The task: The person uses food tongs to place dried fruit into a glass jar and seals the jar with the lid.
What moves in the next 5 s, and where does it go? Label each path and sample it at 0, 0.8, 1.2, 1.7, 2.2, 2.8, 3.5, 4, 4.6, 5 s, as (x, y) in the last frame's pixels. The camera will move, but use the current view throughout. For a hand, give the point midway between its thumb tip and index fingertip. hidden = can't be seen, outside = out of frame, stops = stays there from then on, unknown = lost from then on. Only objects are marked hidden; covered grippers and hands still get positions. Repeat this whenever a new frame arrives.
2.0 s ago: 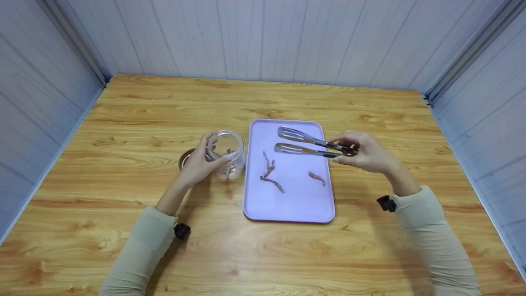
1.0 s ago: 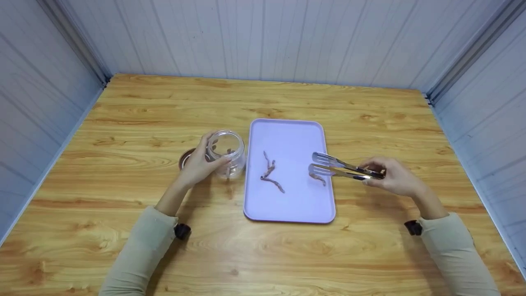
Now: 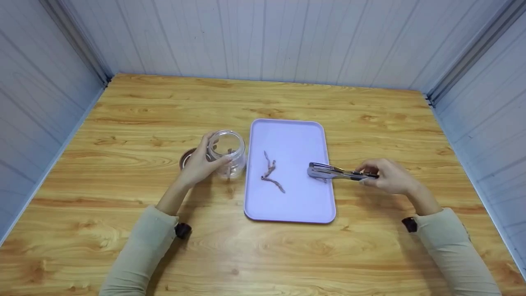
metal food tongs: (344, 173) (341, 167) (336, 162) (324, 152) (311, 139) (291, 131) (265, 131) (256, 137) (273, 135) (290, 142)
short curved dried fruit strip: (319, 178) (315, 170) (309, 166) (297, 157) (283, 144) (264, 137) (238, 137) (226, 146) hidden hidden
right hand: (356, 177) (354, 172) (348, 166) (338, 157) (325, 144) (305, 136) (280, 137) (270, 142) (285, 140) (302, 148)

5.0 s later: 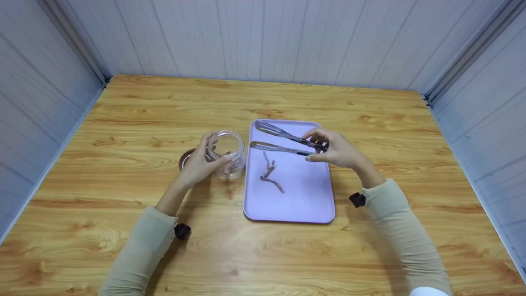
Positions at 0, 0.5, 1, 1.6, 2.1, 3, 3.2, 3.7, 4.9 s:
metal food tongs: (289, 142) (306, 157) (306, 160) (302, 162) (302, 163) (315, 154) (319, 152) (322, 142) (278, 130)
knobby dried fruit strip: (270, 169) (270, 169) (270, 169) (270, 169) (270, 169) (276, 161) (279, 156) (280, 146) (236, 135)
right hand: (302, 148) (317, 161) (317, 164) (312, 166) (313, 167) (325, 160) (329, 156) (333, 148) (291, 136)

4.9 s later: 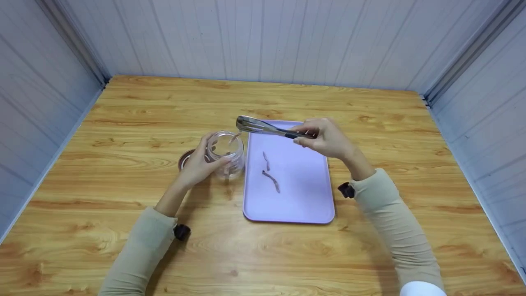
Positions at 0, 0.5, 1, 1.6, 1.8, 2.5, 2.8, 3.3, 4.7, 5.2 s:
metal food tongs: (277, 131) (264, 133) (263, 135) (283, 137) (288, 139) (290, 148) (288, 153) (288, 154) (293, 156) (294, 157)
knobby dried fruit strip: (235, 136) (223, 142) hidden hidden hidden hidden hidden hidden hidden hidden
right hand: (289, 137) (276, 138) (275, 140) (295, 143) (299, 144) (302, 155) (300, 158) (300, 158) (303, 161) (305, 162)

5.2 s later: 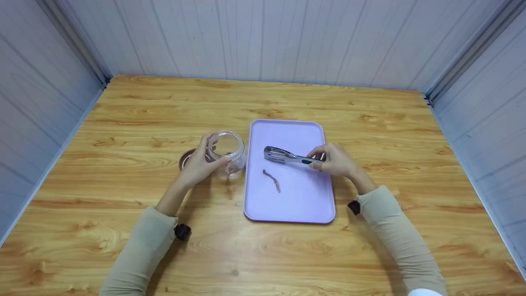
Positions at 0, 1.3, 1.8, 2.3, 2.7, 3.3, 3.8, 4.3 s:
metal food tongs: (295, 157) (302, 134) (293, 129) (274, 129) (261, 133) (253, 137) (269, 133) (291, 135)
thin dried fruit strip: (277, 160) (281, 136) (270, 131) (253, 131) (240, 136) hidden hidden hidden
right hand: (306, 162) (313, 140) (305, 134) (287, 134) (275, 137) (267, 141) (284, 137) (305, 141)

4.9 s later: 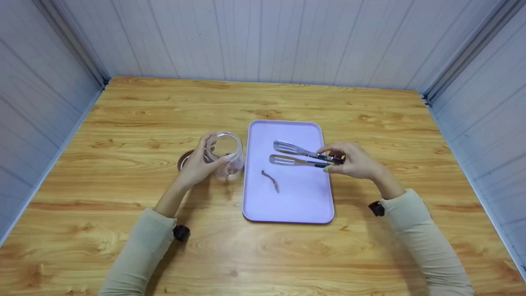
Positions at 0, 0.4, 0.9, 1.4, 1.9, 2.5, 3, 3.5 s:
metal food tongs: hidden (303, 167) (293, 170) (290, 171) (290, 172) (294, 170) (302, 159) (304, 142)
long dried fruit strip: (273, 179) (273, 179) (273, 179) (273, 179) (275, 179) (278, 177) (283, 164) (284, 148)

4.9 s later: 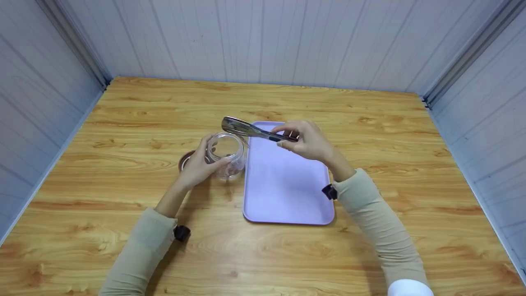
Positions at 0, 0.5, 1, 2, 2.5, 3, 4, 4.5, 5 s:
metal food tongs: (260, 132) (250, 132) (256, 137) (300, 136) (318, 133) (337, 134) (364, 151) (367, 156) (369, 173)
long dried fruit strip: (240, 138) (226, 136) hidden hidden hidden hidden hidden hidden hidden
right hand: (271, 137) (262, 137) (267, 141) (309, 144) (325, 143) (343, 144) (368, 160) (372, 164) (365, 169)

